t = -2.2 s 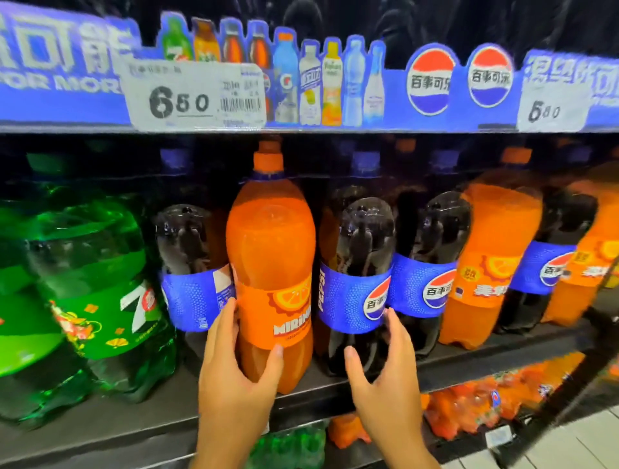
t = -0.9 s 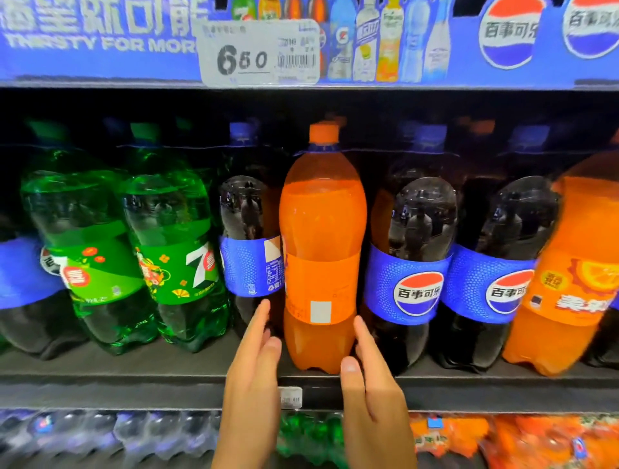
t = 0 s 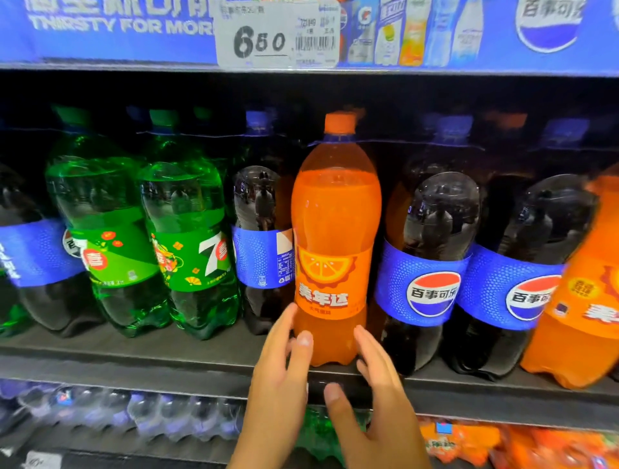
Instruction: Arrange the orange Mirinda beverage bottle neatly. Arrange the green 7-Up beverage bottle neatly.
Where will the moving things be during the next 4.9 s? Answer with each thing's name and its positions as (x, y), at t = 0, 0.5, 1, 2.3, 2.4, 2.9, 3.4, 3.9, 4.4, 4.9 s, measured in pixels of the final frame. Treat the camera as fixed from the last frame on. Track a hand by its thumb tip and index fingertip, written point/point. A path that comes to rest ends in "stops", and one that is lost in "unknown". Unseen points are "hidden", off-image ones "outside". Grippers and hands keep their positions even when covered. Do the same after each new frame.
Pepsi bottle with blue label: (264, 227) (264, 227) (264, 227) (258, 230) stops
green 7-Up bottle: (189, 230) (189, 230) (189, 230) (189, 230) (189, 230) (188, 231) (178, 234) (179, 233) (166, 235) (179, 234)
left hand: (308, 330)/(296, 300) (318, 356)/(308, 313) (282, 347)/(289, 310) (201, 230)/(139, 183) (200, 230)/(138, 184) (191, 128)/(165, 99) (184, 117)/(174, 110) (182, 126)/(177, 103) (155, 98)/(166, 115) (156, 102)/(172, 108)
right hand: (325, 391)/(352, 325) (318, 394)/(346, 326) (331, 340)/(348, 320) (212, 155)/(243, 126) (214, 147)/(244, 127) (232, 110)/(263, 129) (215, 120)/(258, 133) (209, 118)/(256, 143) (216, 114)/(248, 136) (227, 118)/(237, 133)

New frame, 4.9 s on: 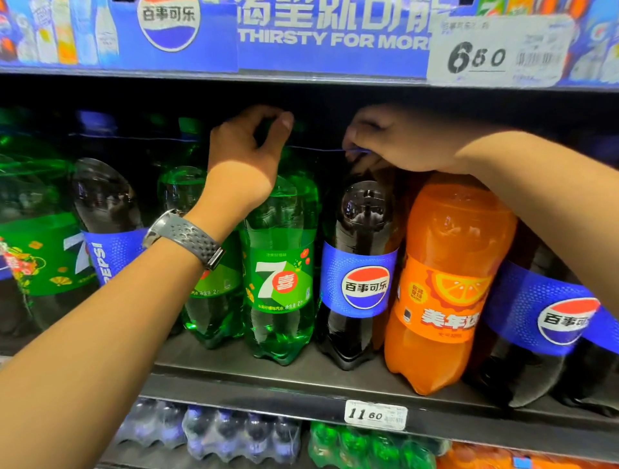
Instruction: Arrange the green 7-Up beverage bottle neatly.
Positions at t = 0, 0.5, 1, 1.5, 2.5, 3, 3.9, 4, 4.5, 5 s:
Pepsi bottle with blue label: (361, 250) (361, 250) (352, 267) (352, 267) (352, 267) (352, 267) (352, 267) (352, 267) (352, 267) hidden
green 7-Up bottle: (280, 247) (280, 247) (136, 293) stops
green 7-Up bottle: (213, 278) (213, 278) (205, 242) (196, 240) (191, 238) (187, 235) (176, 235) (173, 236) (169, 238) (69, 247)
Pepsi bottle with blue label: (111, 227) (111, 227) (111, 227) (111, 227) (120, 231) (104, 229) (125, 231) (119, 230) (130, 232) (95, 232)
left hand: (286, 114)/(287, 120) (278, 113)/(286, 121) (204, 136)/(206, 109) (96, 142)/(61, 96) (143, 157)/(111, 115) (109, 164)/(117, 110) (99, 187)/(133, 117) (84, 187)/(130, 114) (103, 191)/(123, 97) outside
right hand: (347, 131)/(346, 146) (355, 123)/(349, 147) (320, 129)/(341, 109) (145, 124)/(180, 96) (162, 140)/(193, 110) (157, 142)/(191, 114) (151, 176)/(188, 127) (152, 176)/(184, 128) (152, 179)/(185, 107) outside

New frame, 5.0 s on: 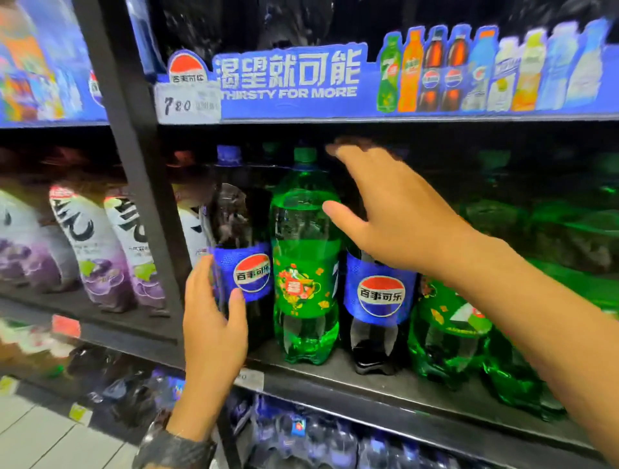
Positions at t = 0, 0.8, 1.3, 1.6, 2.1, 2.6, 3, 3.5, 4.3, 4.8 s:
green 7-Up bottle: (306, 256) (303, 255) (301, 258) (301, 257) (299, 260) (299, 260) (297, 260) (299, 258) (297, 262) (306, 233)
left hand: (236, 291)/(214, 256) (267, 288)/(211, 265) (262, 289)/(213, 278) (262, 291)/(205, 280) (257, 300)/(203, 288) (259, 309)/(208, 288) (316, 343)/(250, 293) (313, 348)/(271, 298) (296, 313)/(261, 272) (305, 287)/(266, 240)
right hand: (324, 204)/(330, 148) (278, 216)/(286, 145) (280, 219)/(297, 134) (280, 214)/(306, 129) (276, 214)/(313, 129) (274, 217)/(312, 140) (277, 207)/(317, 162) (272, 203)/(317, 161) (288, 211)/(320, 147) (298, 237)/(316, 194)

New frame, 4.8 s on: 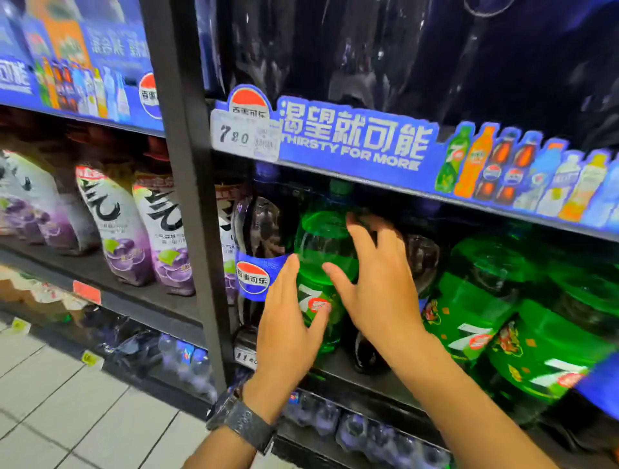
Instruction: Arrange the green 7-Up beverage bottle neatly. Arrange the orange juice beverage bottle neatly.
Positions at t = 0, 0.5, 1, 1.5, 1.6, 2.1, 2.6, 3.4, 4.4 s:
left hand: (326, 304)/(295, 256) (347, 202)/(346, 199) unknown
right hand: (328, 265)/(350, 225) (360, 215)/(355, 230) unknown

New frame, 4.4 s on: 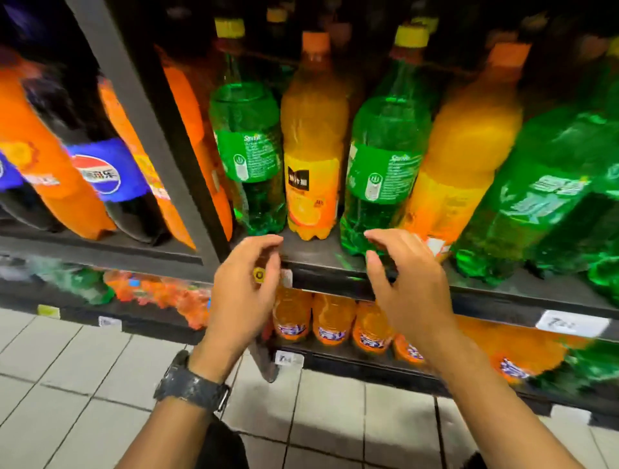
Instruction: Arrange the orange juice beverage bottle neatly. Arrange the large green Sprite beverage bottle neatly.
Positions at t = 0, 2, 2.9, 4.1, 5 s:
green Sprite bottle: (249, 140) (252, 142) (260, 145) (273, 165) (273, 165)
orange juice bottle: (314, 145) (311, 155) (340, 172) stops
green Sprite bottle: (385, 155) (385, 155) (385, 155) (390, 160) (412, 181)
orange juice bottle: (464, 164) (464, 164) (464, 164) (459, 172) (458, 194)
green Sprite bottle: (542, 184) (542, 184) (542, 184) (542, 184) (565, 187)
left hand: (275, 254)/(281, 240) (270, 109)/(229, 75) (285, 108)/(239, 68) (428, 130)/(383, 85) outside
right hand: (372, 252)/(366, 234) (301, 114)/(301, 59) (456, 40)/outside (470, 126)/(506, 101) outside

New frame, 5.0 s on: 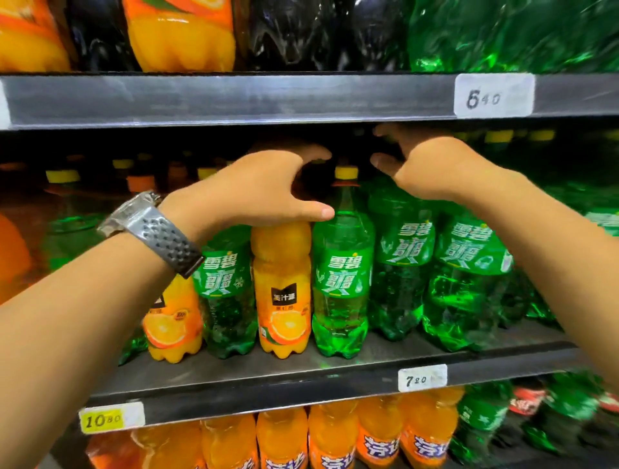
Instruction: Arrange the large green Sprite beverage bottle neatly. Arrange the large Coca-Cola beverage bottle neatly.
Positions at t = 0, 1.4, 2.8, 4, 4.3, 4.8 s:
green Sprite bottle: (342, 263) (341, 263) (360, 251) (360, 251) (360, 251) hidden
large green Sprite bottle: (401, 237) (401, 237) (421, 239) (497, 284) stops
large green Sprite bottle: (472, 247) (486, 238) (495, 241) (518, 239) (510, 241) (484, 238)
large green Sprite bottle: hidden (609, 223) (609, 223) (602, 227) (600, 226) (618, 239)
left hand: (335, 209)/(329, 150) (398, 213)/(355, 170) (445, 215)/(417, 113) (547, 252)/(507, 164) (529, 255)/(520, 159) outside
right hand: (369, 159)/(370, 131) (409, 149)/(425, 117) (501, 205)/(510, 163) (595, 197)/(603, 143) (594, 198)/(607, 140) outside

